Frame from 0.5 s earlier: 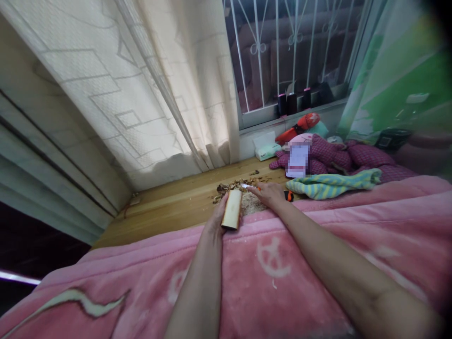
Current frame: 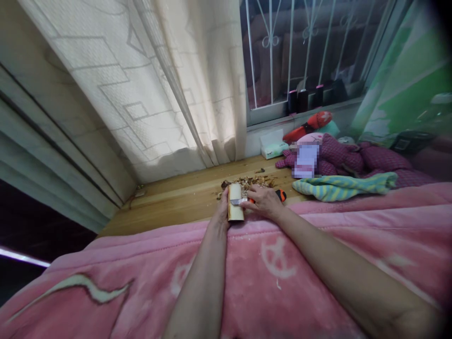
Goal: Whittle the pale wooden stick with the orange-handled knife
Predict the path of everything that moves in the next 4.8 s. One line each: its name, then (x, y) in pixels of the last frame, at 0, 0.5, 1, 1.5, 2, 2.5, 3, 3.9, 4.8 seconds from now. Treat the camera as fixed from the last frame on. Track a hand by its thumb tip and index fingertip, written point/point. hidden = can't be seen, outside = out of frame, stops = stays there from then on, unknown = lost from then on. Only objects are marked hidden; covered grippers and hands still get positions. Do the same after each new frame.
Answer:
orange-handled utility knife: (257, 200) (259, 200) (271, 190) (269, 190) (268, 191) (267, 190) (262, 195) (259, 200) (258, 199)
left hand: (229, 187)/(240, 193) (230, 188)/(240, 195) (234, 188)/(246, 199) (246, 201)/(238, 187) (240, 194)/(239, 189) (228, 187)/(243, 195) (222, 185)/(238, 192) (229, 186)/(243, 192) (230, 187)/(244, 196)
right hand: (241, 204)/(249, 199) (241, 204)/(249, 199) (252, 188)/(260, 190) (253, 186)/(261, 190) (252, 187)/(261, 192) (252, 187)/(260, 192) (246, 196)/(256, 198) (241, 203)/(249, 200) (241, 201)/(248, 202)

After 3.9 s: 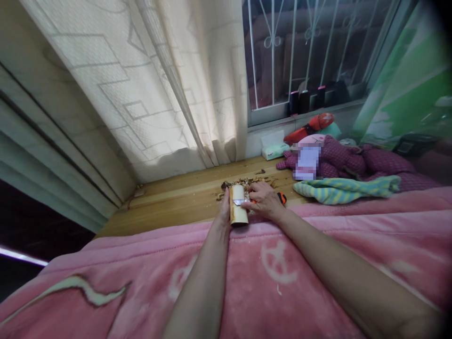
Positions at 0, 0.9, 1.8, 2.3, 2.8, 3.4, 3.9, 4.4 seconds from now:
orange-handled utility knife: (259, 202) (259, 201) (259, 203) (260, 202) (269, 195) (260, 202) (259, 203) (266, 195)
right hand: (241, 205)/(249, 202) (241, 203)/(249, 204) (240, 208)/(250, 206) (241, 206)/(251, 204) (251, 192)/(260, 194) (242, 204)/(252, 204) (240, 208)/(248, 205) (248, 198)/(256, 198)

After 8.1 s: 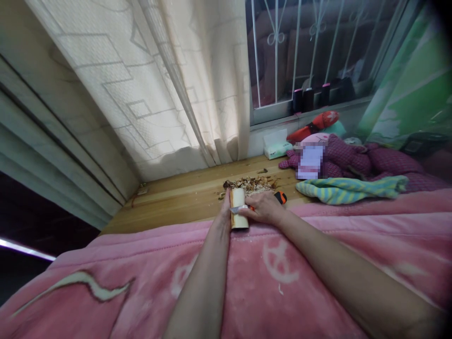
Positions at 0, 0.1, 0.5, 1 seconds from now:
orange-handled utility knife: (258, 204) (260, 202) (271, 193) (262, 201)
right hand: (240, 211)/(249, 207) (241, 208)/(250, 205) (251, 195)/(260, 196) (242, 207)/(251, 204)

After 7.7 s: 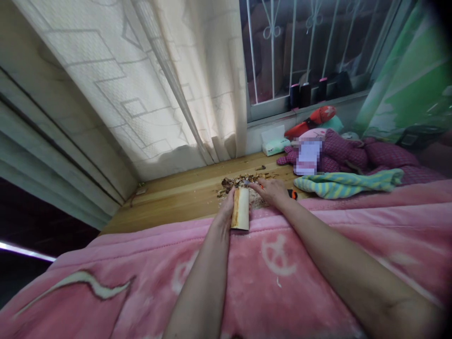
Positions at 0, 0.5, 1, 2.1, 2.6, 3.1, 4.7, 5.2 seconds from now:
orange-handled utility knife: (269, 189) (259, 196) (260, 195) (262, 191) (261, 192) (266, 189) (270, 188) (262, 195)
right hand: (250, 185)/(259, 187) (241, 201)/(249, 195) (241, 199)/(250, 197) (243, 196)/(252, 194) (243, 194)/(252, 192) (248, 190)/(256, 190) (249, 188)/(260, 188) (242, 200)/(250, 196)

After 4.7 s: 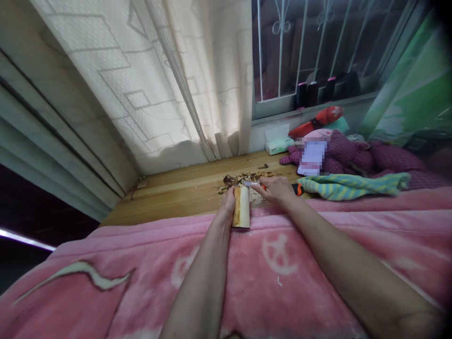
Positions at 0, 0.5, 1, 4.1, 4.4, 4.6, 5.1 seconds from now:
orange-handled utility knife: (273, 186) (264, 194) (275, 186) (277, 189) (269, 187) stops
right hand: (252, 186)/(262, 186) (245, 198)/(253, 195) (257, 184)/(265, 186) (256, 186)/(266, 188) (253, 186)/(261, 188) stops

